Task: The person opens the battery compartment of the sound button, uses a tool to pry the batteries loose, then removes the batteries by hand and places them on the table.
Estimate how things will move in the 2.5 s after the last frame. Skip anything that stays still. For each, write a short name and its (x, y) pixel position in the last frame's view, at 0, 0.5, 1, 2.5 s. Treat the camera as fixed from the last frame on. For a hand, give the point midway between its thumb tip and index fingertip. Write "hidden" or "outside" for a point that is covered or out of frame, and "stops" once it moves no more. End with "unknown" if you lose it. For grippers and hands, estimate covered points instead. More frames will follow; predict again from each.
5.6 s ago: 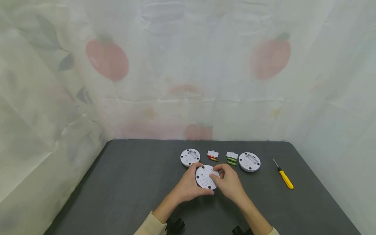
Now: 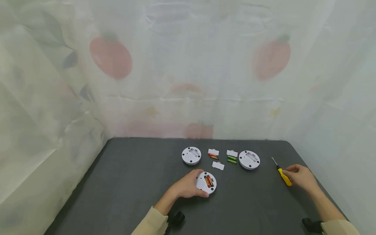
yellow-handled screwdriver: (283, 174) (282, 174) (282, 169) (241, 174)
right hand: (283, 171) (279, 175) (283, 169) (239, 170)

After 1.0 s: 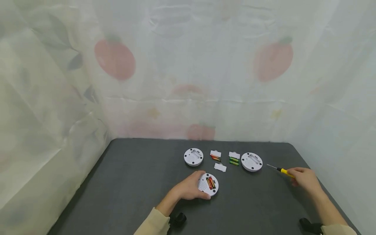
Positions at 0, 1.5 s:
yellow-handled screwdriver: (285, 172) (244, 176)
right hand: (285, 172) (241, 172)

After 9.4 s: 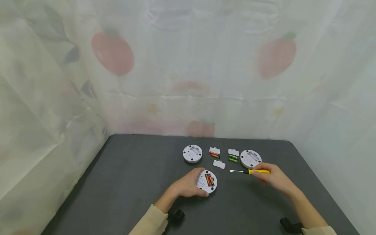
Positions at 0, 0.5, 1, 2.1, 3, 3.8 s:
yellow-handled screwdriver: (253, 172) (275, 173) (289, 166) (285, 174) hidden (287, 175)
right hand: (249, 174) (271, 175) (286, 168) (285, 176) (272, 160) (245, 161)

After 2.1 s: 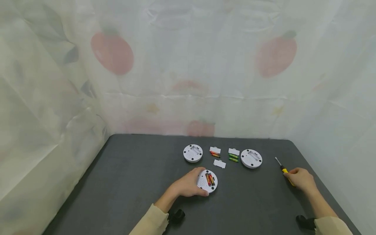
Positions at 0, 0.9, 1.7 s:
right hand: (286, 175) (273, 159) (246, 161)

